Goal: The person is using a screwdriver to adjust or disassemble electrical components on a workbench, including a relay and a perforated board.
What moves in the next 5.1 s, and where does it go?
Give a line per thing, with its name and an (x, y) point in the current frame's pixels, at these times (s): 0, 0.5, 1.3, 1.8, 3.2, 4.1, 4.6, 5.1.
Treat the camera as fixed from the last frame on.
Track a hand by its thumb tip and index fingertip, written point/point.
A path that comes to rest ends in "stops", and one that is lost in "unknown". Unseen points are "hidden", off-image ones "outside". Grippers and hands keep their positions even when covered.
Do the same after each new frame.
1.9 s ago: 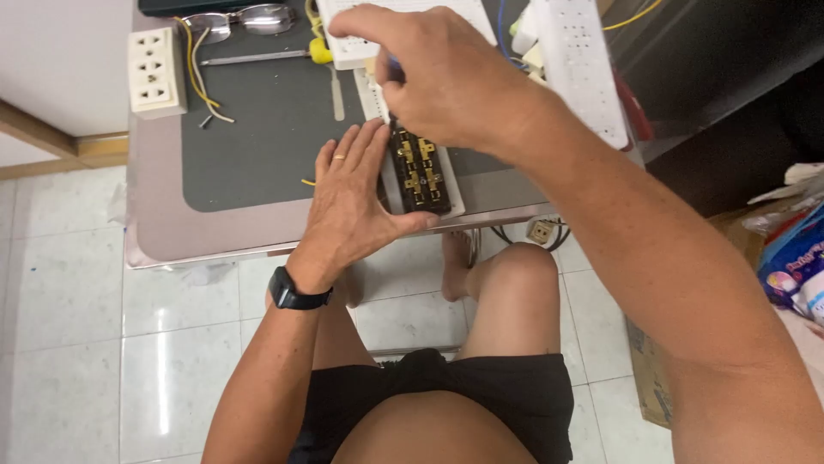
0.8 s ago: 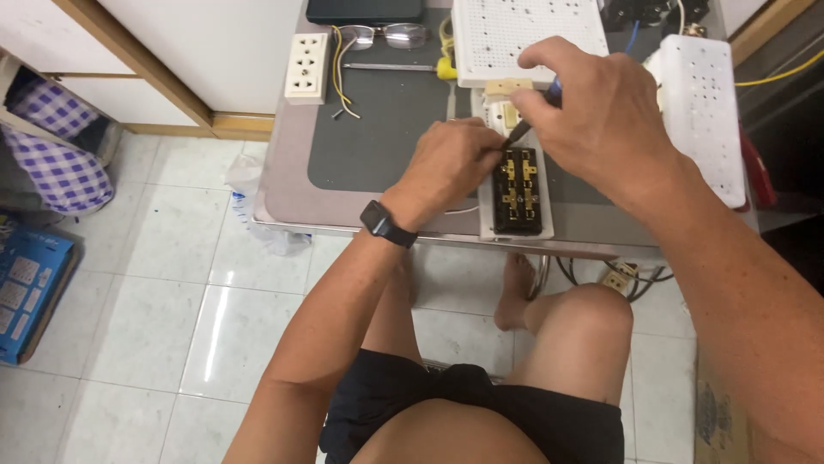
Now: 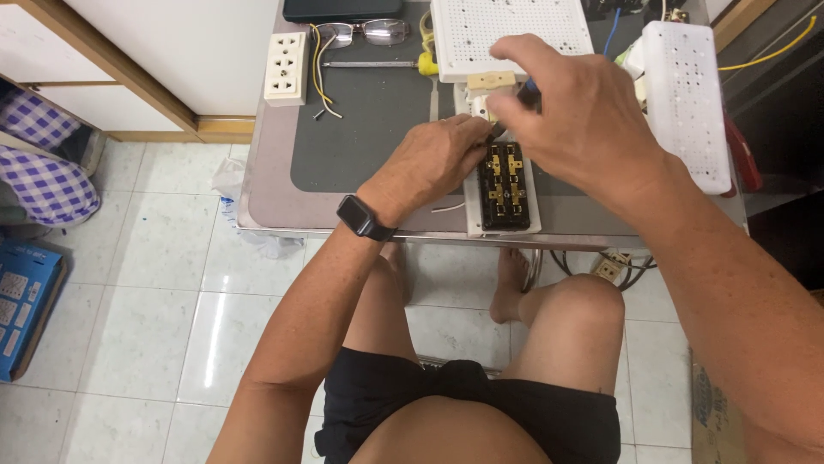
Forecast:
black screwdriver with blue cap: (515, 108) (511, 107) (598, 112) (598, 160) (587, 158) (595, 156) (594, 148) (604, 147)
left hand: (480, 150)/(479, 142) (477, 150)/(466, 154) (483, 146)/(466, 158) (487, 145)/(481, 149) (375, 118)/(366, 130) (312, 233)/(299, 250) unknown
right hand: (508, 92)/(503, 55) (526, 111)/(486, 50) (616, 96)/(618, 58) (628, 154)/(634, 128) (607, 160)/(615, 136) (618, 160)/(626, 136) (624, 150)/(635, 128) (631, 147)/(640, 127)

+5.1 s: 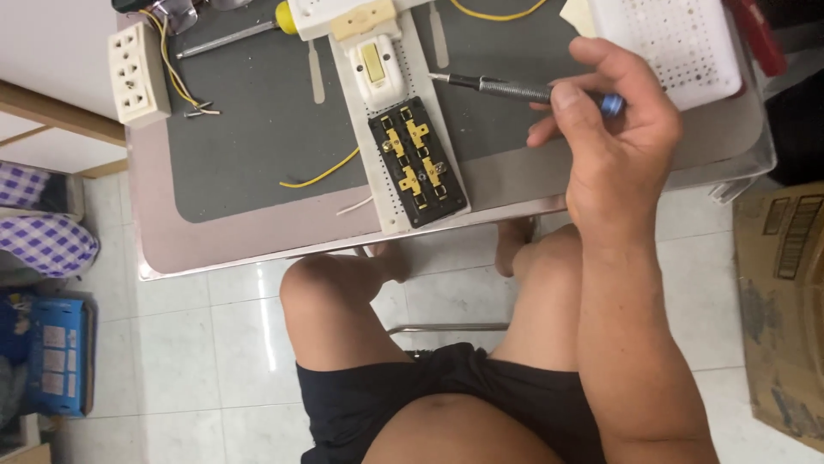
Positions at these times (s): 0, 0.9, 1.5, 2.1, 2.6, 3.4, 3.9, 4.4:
black screwdriver with blue cap: (525, 92) (528, 110) (525, 112) (525, 111) (527, 112) (529, 124) (535, 85) (430, 62)
black socket base with brass contacts: (417, 162) (427, 178) (377, 178) (214, 198) (174, 193) (132, 188) stops
narrow white perforated board with switch: (395, 124) (395, 124) (395, 124) (395, 124) (395, 124) (395, 124) (419, 168) (422, 174)
left hand: outside/(376, 461) (450, 246)/(394, 126) (398, 242)/(349, 141) (235, 258)/(179, 162) (199, 212)/(130, 186) (402, 158)/(335, 88) (427, 144)/(390, 89) (427, 155)/(389, 101)
right hand: (561, 84)/(570, 48) (573, 92)/(579, 51) (566, 95)/(566, 58) (562, 96)/(565, 61) (563, 98)/(564, 65) (580, 92)/(591, 57) (608, 51)/outside outside

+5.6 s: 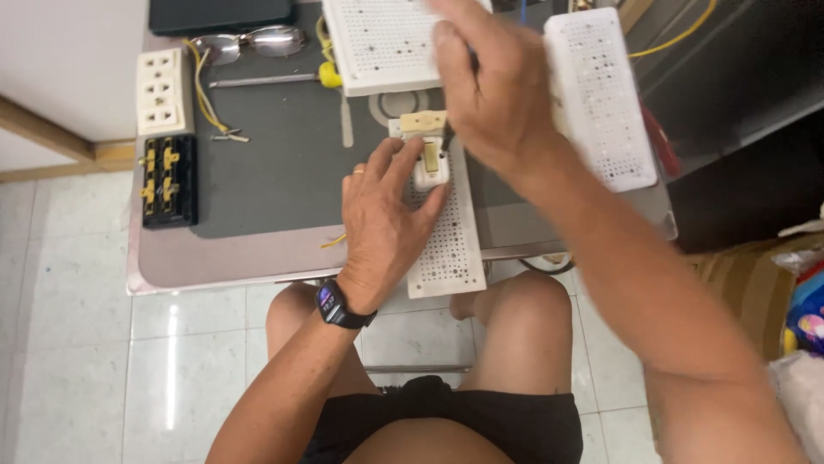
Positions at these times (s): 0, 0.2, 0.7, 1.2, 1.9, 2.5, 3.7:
right hand: (444, 30)/(430, 14) (457, 48)/(461, 49) (443, 69)/(446, 72) (441, 71)/(446, 73) (435, 72)/(440, 62) (463, 76)/(437, 51) (446, 84)/(449, 65)

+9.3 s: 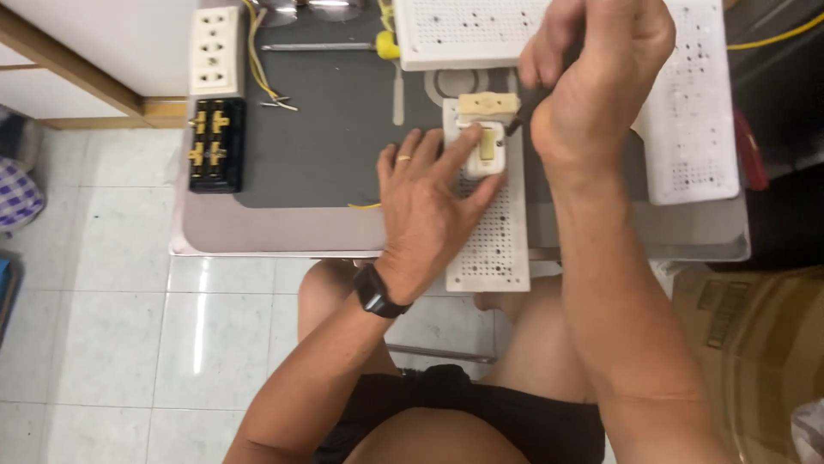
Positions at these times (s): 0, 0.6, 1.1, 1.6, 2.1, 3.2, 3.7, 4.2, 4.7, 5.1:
black screwdriver with blue cap: (528, 110) (531, 96) (528, 91) (554, 92) (522, 107) (464, 119) (493, 104) (479, 120) (488, 112) (487, 109)
left hand: (498, 175)/(476, 128) (497, 175)/(478, 132) (504, 179)/(484, 124) (487, 181)/(481, 121) (488, 181)/(481, 120) (491, 181)/(481, 122) (487, 180)/(480, 121) (489, 182)/(477, 123) (490, 182)/(478, 119) (494, 156)/(481, 111)
right hand: outside/(557, 51) (548, 47)/(541, 39) (544, 60)/(520, 29) (579, 64)/(562, 20) (539, 71)/(534, 46) (429, 35)/(405, 22) (486, 23)/(505, 45) (465, 52)/(483, 46) (495, 62)/(487, 65) (482, 54)/(482, 57)

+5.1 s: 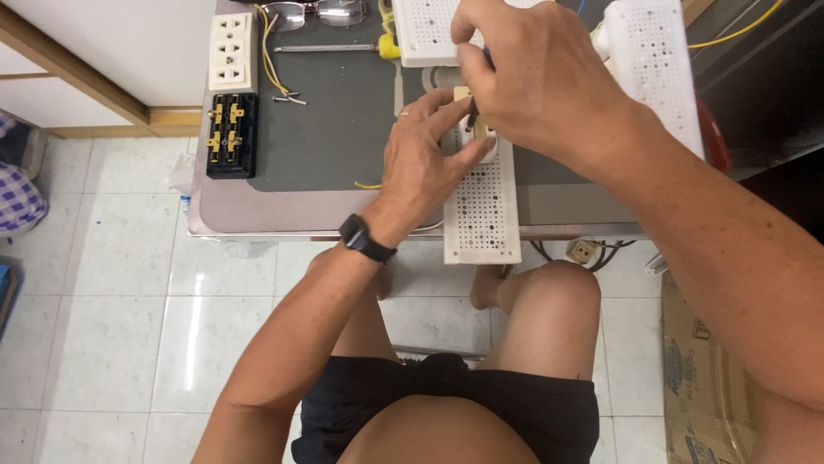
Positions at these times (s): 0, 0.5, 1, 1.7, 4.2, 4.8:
black screwdriver with blue cap: (479, 93) (478, 80) (483, 75) (485, 87) (483, 87) (475, 98)
left hand: (487, 141)/(474, 101) (479, 122)/(463, 137) (487, 116)/(491, 67) (493, 162)/(459, 88) (492, 163)/(461, 83) (493, 157)/(468, 112)
right hand: (474, 45)/(474, 48) (483, 56)/(466, 45) (490, 60)/(459, 30) (490, 53)/(474, 43) (491, 51)/(473, 33) (441, 9)/(491, 55)

